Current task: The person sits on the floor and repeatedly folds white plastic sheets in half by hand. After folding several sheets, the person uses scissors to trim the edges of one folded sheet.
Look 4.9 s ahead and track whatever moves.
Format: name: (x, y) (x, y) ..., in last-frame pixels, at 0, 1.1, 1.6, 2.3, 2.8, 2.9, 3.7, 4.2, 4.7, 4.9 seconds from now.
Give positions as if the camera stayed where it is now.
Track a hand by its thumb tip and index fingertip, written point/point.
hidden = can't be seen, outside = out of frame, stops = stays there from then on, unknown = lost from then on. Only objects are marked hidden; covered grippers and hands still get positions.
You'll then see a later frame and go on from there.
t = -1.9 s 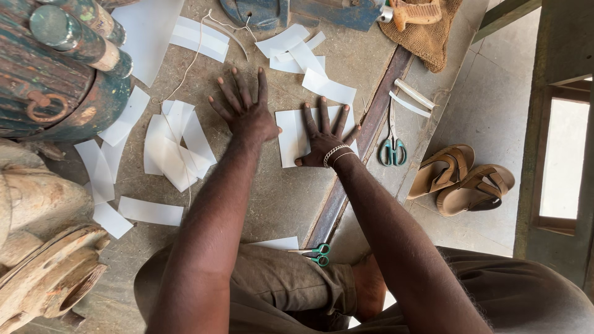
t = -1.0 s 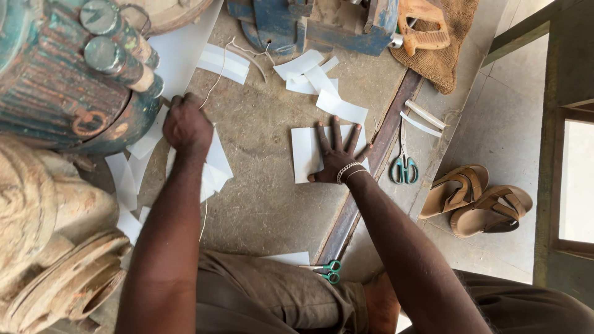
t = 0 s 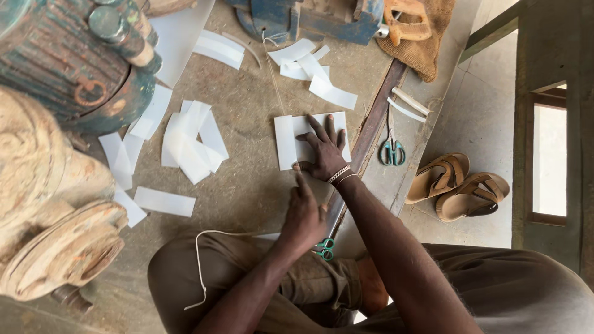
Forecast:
white plastic sheet: (312, 140) (334, 141) (333, 142) (335, 138) (334, 139) (334, 139) (315, 147) (314, 142) (319, 138) (318, 136)
thin white string: (297, 169) (303, 180) (291, 176) (293, 158) (220, 93) (211, 112) stops
left hand: (328, 206)/(296, 173) (323, 214)/(294, 181) (293, 189)/(287, 185) (289, 149)/(282, 150) (249, 118)/(224, 81) (302, 165)/(294, 117) (285, 158)/(268, 132) (280, 154)/(277, 143) (306, 158)/(302, 131) (306, 160)/(304, 132)
right hand: (301, 170)/(301, 142) (299, 162)/(296, 128) (305, 176)/(295, 125) (303, 172)/(297, 120) (304, 176)/(297, 122) (302, 177)/(299, 122) (301, 169)/(303, 122) (299, 164)/(300, 134) (314, 160)/(304, 138) (314, 158)/(306, 138)

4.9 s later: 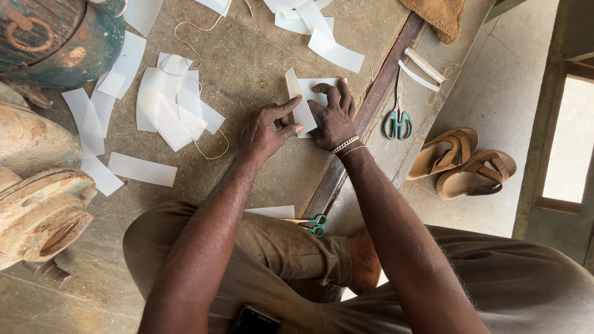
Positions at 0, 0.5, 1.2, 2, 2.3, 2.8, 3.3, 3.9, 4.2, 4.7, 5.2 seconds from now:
left hand: (301, 133)/(299, 100) (294, 136)/(294, 111) (292, 137)/(295, 111) (292, 137)/(295, 112) (292, 137)/(295, 112) (292, 145)/(260, 91) (291, 136)/(244, 80) (284, 118)/(245, 58) (285, 98)/(240, 41) (280, 78)/(252, 5) (287, 107)/(271, 35)
right hand: (309, 130)/(302, 106) (323, 122)/(316, 82) (304, 119)/(315, 79) (301, 138)/(316, 80) (303, 146)/(314, 80) (304, 145)/(316, 76) stops

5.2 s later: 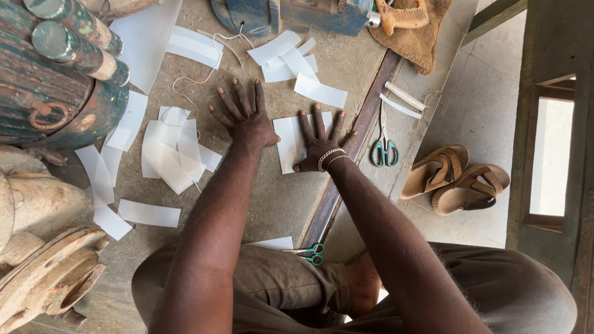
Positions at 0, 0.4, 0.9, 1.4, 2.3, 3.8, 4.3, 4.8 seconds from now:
thin white string: (187, 119) (187, 119) (184, 66) (183, 78) (179, 115) (265, 220) (266, 180) (265, 166)
left hand: (275, 143)/(254, 80) (283, 179)/(252, 117) (190, 75)/(188, 59) (180, 79)/(179, 69) (173, 98)/(164, 90) (310, 222)/(281, 187) (275, 183)/(270, 178) (270, 163)/(259, 163)
right hand: (296, 175)/(301, 112) (291, 177)/(298, 113) (291, 171)/(297, 109) (291, 173)/(297, 110) (293, 174)/(299, 112) (287, 162)/(281, 131) (285, 178)/(282, 131) (284, 181)/(279, 129)

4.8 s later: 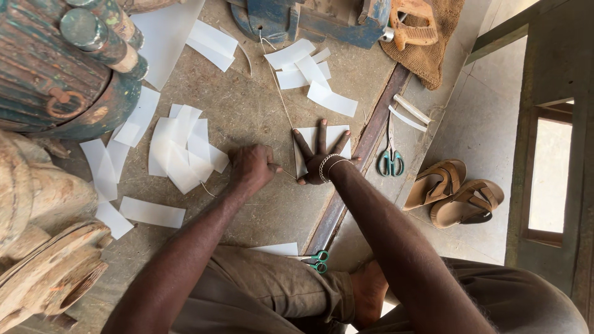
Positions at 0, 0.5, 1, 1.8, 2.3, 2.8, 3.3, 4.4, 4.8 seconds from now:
white plastic sheet: (322, 152) (321, 151) (319, 153) (303, 156) (306, 148) stops
thin white string: (278, 170) (208, 90) (191, 104) stops
left hand: (281, 167)/(270, 166) (236, 131)/(217, 89) (249, 168)/(233, 155) (277, 147)/(274, 146) (281, 165)/(283, 147) (295, 171)/(294, 147) stops
right hand: (295, 185)/(293, 133) (296, 185)/(292, 136) (293, 195)/(303, 128) (299, 176)/(295, 149) (295, 179)/(289, 142) (304, 169)/(304, 135) (297, 168)/(308, 121) (307, 158)/(308, 125) (304, 159)/(306, 126)

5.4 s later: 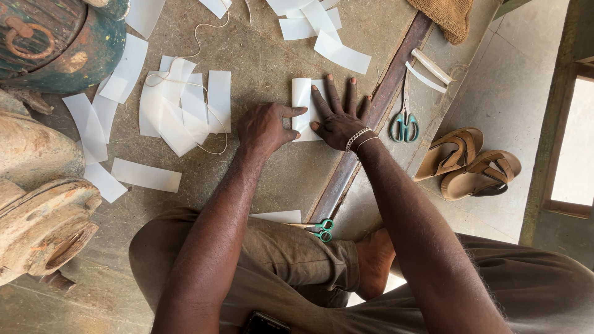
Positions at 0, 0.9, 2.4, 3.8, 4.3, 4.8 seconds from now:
thin white string: (186, 58) (186, 58) (186, 58) (186, 58) (186, 58) (190, 34)
left hand: (298, 139)/(301, 113) (297, 139)/(301, 114) (284, 128)/(239, 63) (290, 92)/(271, 14) (287, 143)/(279, 73) (206, 58)/(189, 34)
right hand: (309, 126)/(312, 90) (305, 144)/(314, 89) (306, 145)/(312, 81) (306, 141)/(313, 78) (303, 147)/(312, 85) (304, 149)/(311, 86)

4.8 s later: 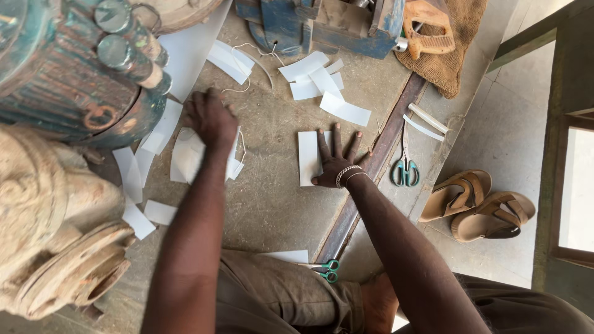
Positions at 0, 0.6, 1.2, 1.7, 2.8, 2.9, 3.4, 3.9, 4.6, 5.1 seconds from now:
white plastic sheet: (316, 158) (316, 158) (305, 166) (322, 164) (325, 162) (325, 161) (324, 158) (320, 159) (314, 161) (302, 162)
thin white string: (219, 93) (215, 110) (309, 213) (306, 211) (292, 184) (292, 182) (196, 94) (205, 104) stops
white plastic strip: hidden hidden hidden hidden hidden hidden hidden (245, 148) (205, 145) (205, 145)
pile of white plastic strips: (192, 158) (192, 158) (192, 158) (192, 158) (192, 158) (192, 158) (169, 148) stops
left hand: (231, 111)/(218, 93) (219, 114)/(218, 109) (328, 250)/(307, 210) (326, 251)/(307, 230) (294, 183)/(280, 182) (295, 182)/(282, 182) (214, 122)/(184, 103) (267, 190)/(252, 162) (295, 162)/(285, 140) (288, 151)/(284, 149)
right hand: (312, 185)/(318, 131) (313, 185)/(319, 130) (309, 184)/(305, 161) (302, 177)/(327, 136) (312, 196)/(303, 143) (311, 194)/(303, 143) (309, 190)/(302, 139) (300, 194)/(320, 132) (295, 181)/(311, 138) (308, 183)/(309, 145)

